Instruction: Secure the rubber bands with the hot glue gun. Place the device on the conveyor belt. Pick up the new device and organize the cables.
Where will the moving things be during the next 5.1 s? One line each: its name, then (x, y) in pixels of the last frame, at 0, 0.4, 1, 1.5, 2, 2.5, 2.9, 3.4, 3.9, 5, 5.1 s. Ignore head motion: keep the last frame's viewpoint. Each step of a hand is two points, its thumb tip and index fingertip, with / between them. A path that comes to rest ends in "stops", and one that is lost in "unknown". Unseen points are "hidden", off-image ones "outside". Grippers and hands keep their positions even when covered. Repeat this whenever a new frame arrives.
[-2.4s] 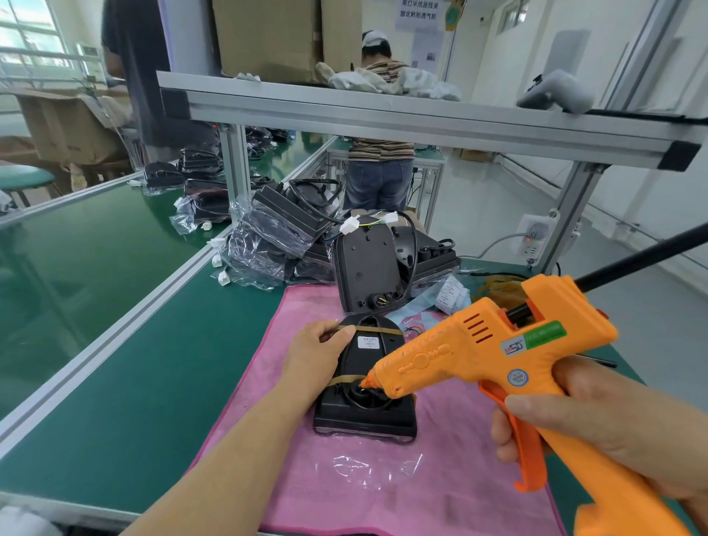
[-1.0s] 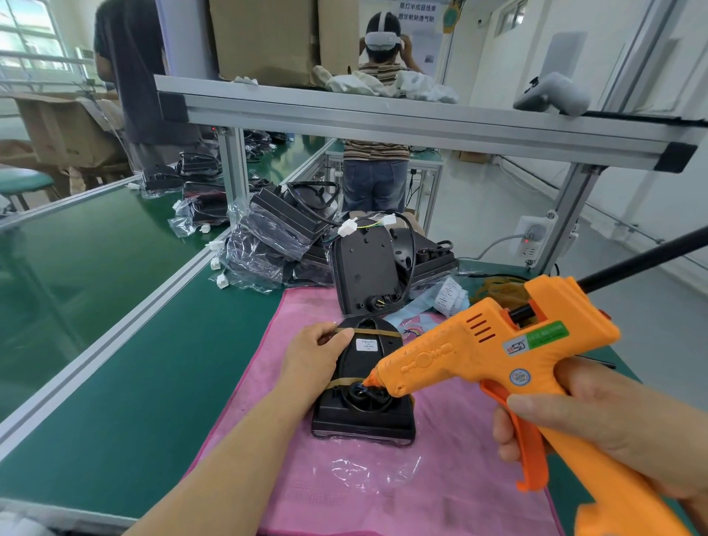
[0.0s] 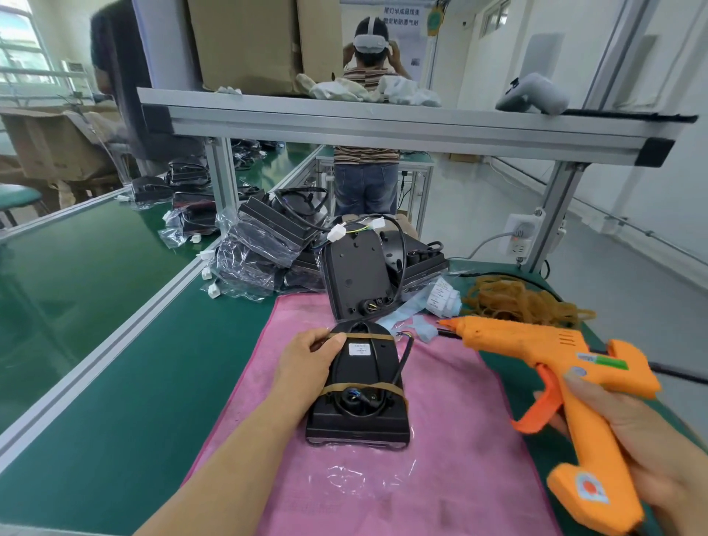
black device with two rubber bands: (358, 387) (358, 387) (358, 387) (362, 355) (90, 291) outside outside outside outside hidden hidden

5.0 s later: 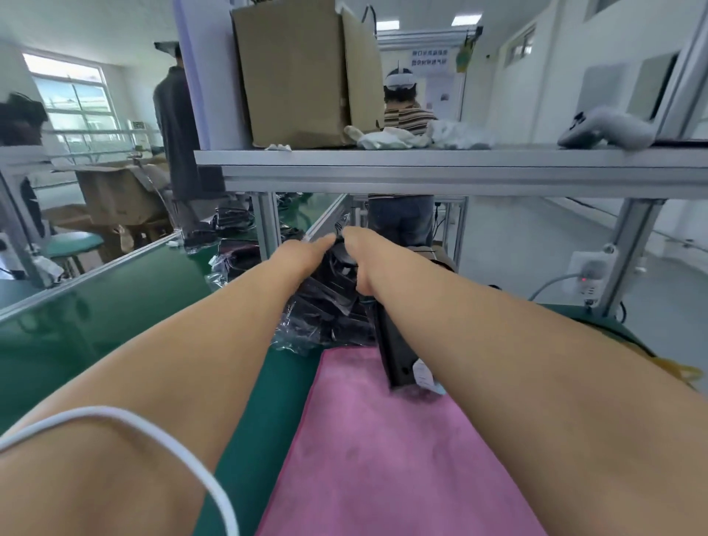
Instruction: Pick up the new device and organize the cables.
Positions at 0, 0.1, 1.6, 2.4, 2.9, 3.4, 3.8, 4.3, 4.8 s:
black device with loose cable: (341, 260) (341, 260) hidden (467, 500) (477, 499) stops
right hand: (346, 236)/(344, 248) (339, 239)/(326, 247) unknown

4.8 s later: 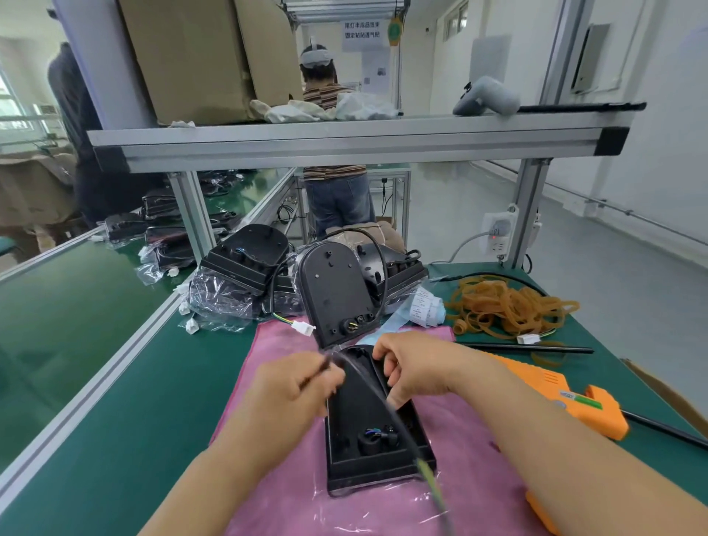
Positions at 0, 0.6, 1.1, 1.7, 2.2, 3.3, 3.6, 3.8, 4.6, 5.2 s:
left hand: (336, 374)/(333, 387) (355, 447)/(359, 423) (356, 459)/(353, 427) (347, 443)/(390, 418) (399, 422)/(383, 404) (390, 418)/(382, 407) (396, 427)/(386, 414) (399, 430)/(385, 415) (396, 431)/(394, 393) (402, 434)/(394, 396)
right hand: (383, 413)/(371, 361) (381, 410)/(377, 366) (389, 513)/(411, 489) outside/(395, 530) (415, 425)/(420, 431) (401, 401)/(398, 401) (399, 403)/(397, 408) (397, 402)/(393, 411) (395, 418)/(395, 413) (394, 425)/(401, 410)

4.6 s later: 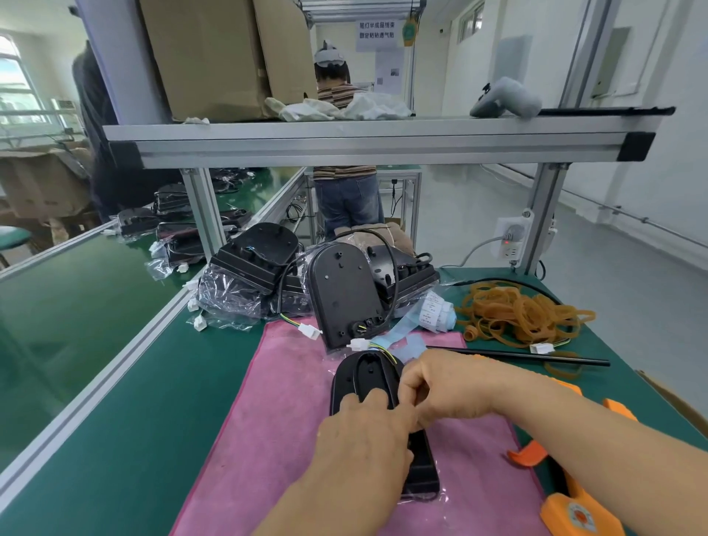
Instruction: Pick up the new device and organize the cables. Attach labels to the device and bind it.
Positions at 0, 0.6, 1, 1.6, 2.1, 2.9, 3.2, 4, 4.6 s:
label roll with blue backing strip: (431, 314) (431, 314) (431, 314) (431, 314) (427, 313) (419, 324) (422, 328) (424, 330) (435, 329)
small white label: hidden hidden hidden hidden hidden hidden (403, 326) (418, 327) (370, 332)
left hand: (405, 439)/(404, 400) (411, 443)/(403, 403) (405, 448)/(395, 432) (393, 454)/(372, 433) (379, 458)/(363, 438) (382, 343)/(363, 374) (397, 342)/(398, 349) (419, 330)/(414, 320) (363, 334)/(360, 330)
right hand: (404, 426)/(404, 421) (402, 433)/(410, 417) (404, 446)/(408, 432) (399, 324)/(391, 328) (377, 357)/(372, 349) (404, 346)/(408, 334) (400, 366)/(383, 359) (411, 324)/(407, 326) (440, 316)/(447, 330)

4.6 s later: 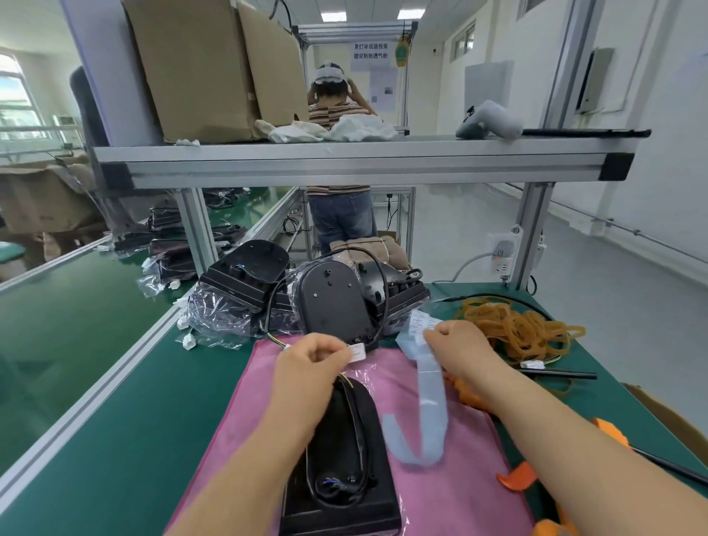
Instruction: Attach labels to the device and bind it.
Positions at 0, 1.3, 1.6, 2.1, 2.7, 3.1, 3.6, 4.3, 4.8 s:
label roll with blue backing strip: (423, 348) (422, 330) stops
small white label: (355, 353) (337, 417) stops
tan rubber band: hidden hidden hidden hidden (353, 348) (343, 363) (341, 353) (346, 352) (329, 395)
left hand: (351, 353)/(347, 350) (343, 409)/(313, 373) (351, 413)/(331, 396) (349, 411)/(331, 395) (348, 350)/(360, 357) (328, 351)/(330, 363) (330, 347)/(334, 369) (313, 340)/(341, 354) (335, 397)/(359, 394)
right hand: (429, 334)/(436, 349) (343, 404)/(355, 390) (431, 325)/(433, 342) (466, 343)/(457, 340) (353, 350)/(351, 341) (360, 367)/(349, 353) (350, 341)/(345, 341) (347, 341)/(344, 338) (328, 365)/(326, 369)

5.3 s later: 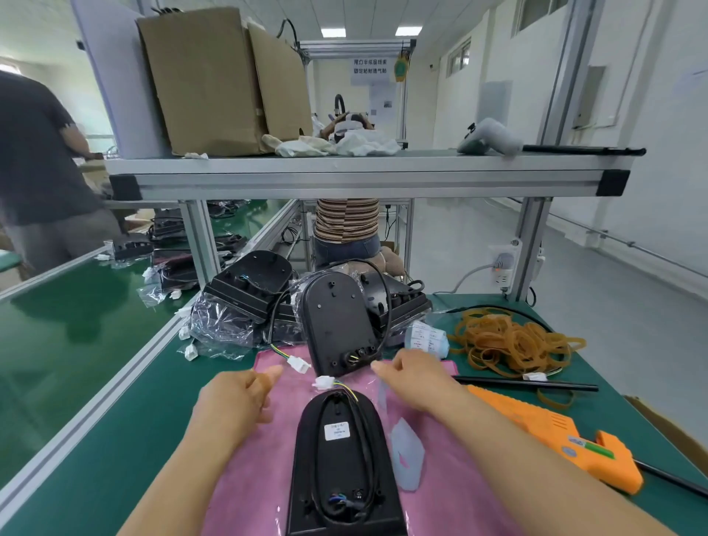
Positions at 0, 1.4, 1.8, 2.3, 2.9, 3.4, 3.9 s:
black device with loose cable: (344, 467) (351, 424) (353, 427) (350, 430) stops
label roll with blue backing strip: (425, 340) (400, 357) (388, 343) (404, 357) (428, 342) stops
small white label: (336, 431) (348, 404) (350, 414) (348, 415) (348, 413) (348, 409) (339, 413)
tan rubber band: (263, 381) (293, 357) (302, 364) (317, 370) (316, 375) (304, 356) (304, 330)
left hand: (276, 366)/(271, 400) (342, 377)/(346, 328) (332, 403)/(332, 307) (351, 401)/(346, 309) (348, 397)/(345, 353) (345, 400)/(327, 309) (332, 386)/(343, 329)
right hand: (371, 360)/(397, 380) (364, 395)/(351, 345) (357, 409)/(352, 344) (379, 347)/(394, 345) (304, 339)/(306, 331) (318, 333)/(315, 332) (305, 335)/(311, 330)

